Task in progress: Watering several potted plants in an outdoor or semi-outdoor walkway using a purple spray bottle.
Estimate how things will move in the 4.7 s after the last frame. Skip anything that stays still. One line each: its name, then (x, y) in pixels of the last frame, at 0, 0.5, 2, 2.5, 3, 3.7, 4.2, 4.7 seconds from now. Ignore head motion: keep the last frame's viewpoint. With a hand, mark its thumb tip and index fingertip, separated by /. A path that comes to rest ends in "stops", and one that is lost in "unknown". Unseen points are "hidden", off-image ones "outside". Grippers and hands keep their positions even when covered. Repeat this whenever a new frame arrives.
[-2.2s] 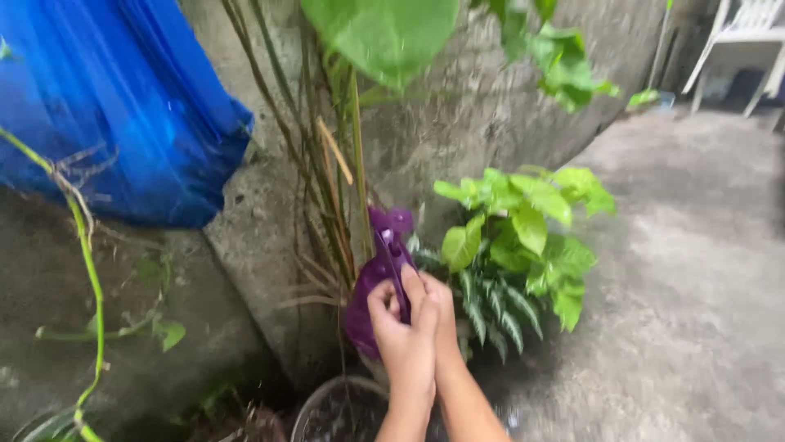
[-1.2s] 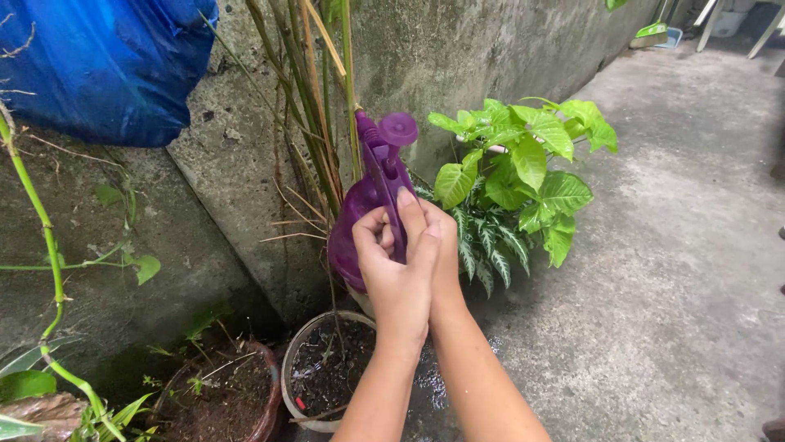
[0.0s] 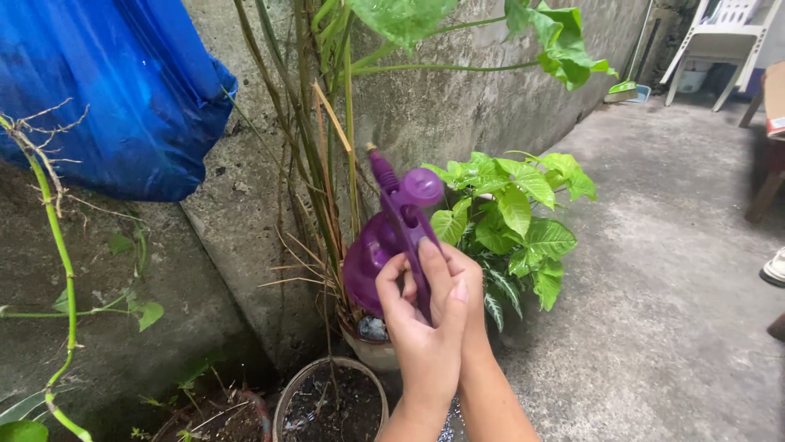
purple spray bottle: (390, 239) (351, 271) (399, 343) (397, 353) (410, 376) (423, 364) (451, 344) (464, 323)
left hand: (465, 289)/(415, 256) (449, 300)/(386, 277) (441, 335)/(419, 332) (451, 366)/(417, 351) (450, 374)/(426, 365) (460, 368)/(440, 356) (474, 373)/(459, 346) (475, 377)/(463, 342)
right hand: (425, 244)/(408, 265) (404, 253)/(392, 283) (420, 315)/(414, 344) (422, 333)/(416, 361) (425, 346)/(422, 373) (450, 339)/(437, 360) (476, 335)/(456, 353) (477, 335)/(459, 351)

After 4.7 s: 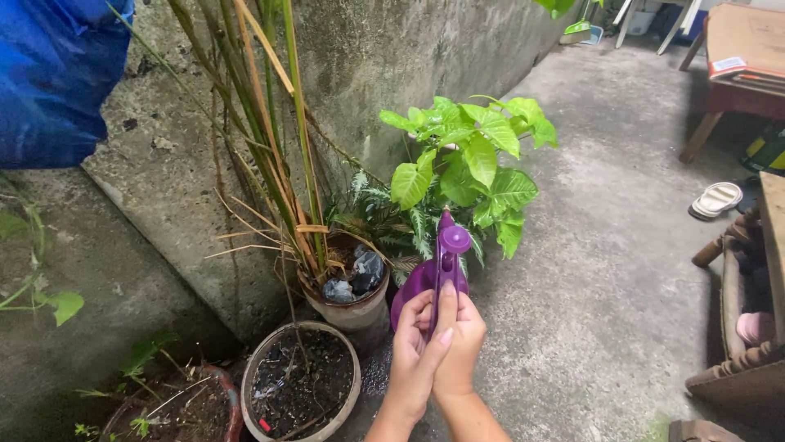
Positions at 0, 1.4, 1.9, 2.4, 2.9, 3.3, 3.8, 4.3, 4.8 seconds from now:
purple spray bottle: (435, 276) (446, 293) (455, 280) (449, 275) (447, 276) (450, 277) (439, 276) (433, 276) (431, 276)

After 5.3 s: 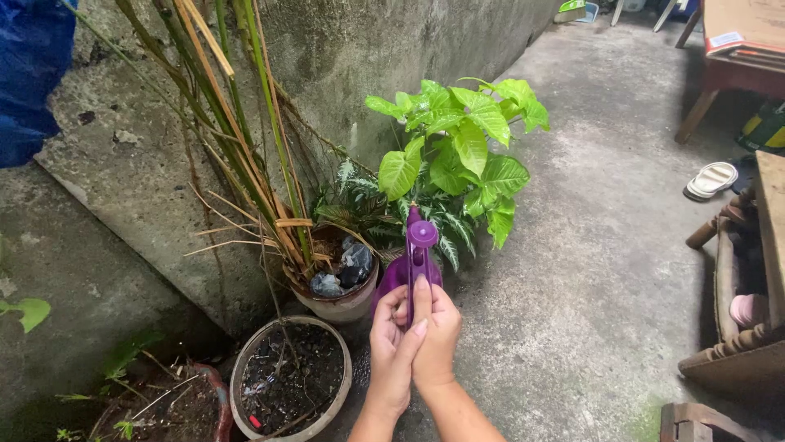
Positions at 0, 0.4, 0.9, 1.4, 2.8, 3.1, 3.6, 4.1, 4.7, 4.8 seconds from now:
purple spray bottle: (412, 270) (411, 270) (395, 296) (391, 290) (368, 299) (362, 308) (352, 303) (380, 331) (372, 335) (352, 344)
left hand: (424, 321)/(412, 289) (420, 320)/(409, 291) (426, 313)/(408, 293) (436, 316)/(408, 286) (428, 327)/(387, 296) (427, 327)/(383, 303) (437, 332)/(378, 305) (431, 328)/(391, 312) (426, 330)/(381, 319) (401, 332)/(364, 327)
right hand: (422, 282)/(406, 299) (418, 281)/(403, 302) (416, 275)/(407, 298) (420, 268)/(409, 291) (393, 278)/(386, 305) (386, 285)/(382, 312) (388, 284)/(381, 311) (392, 291)/(393, 318) (383, 297)/(389, 329) (363, 306)/(372, 340)

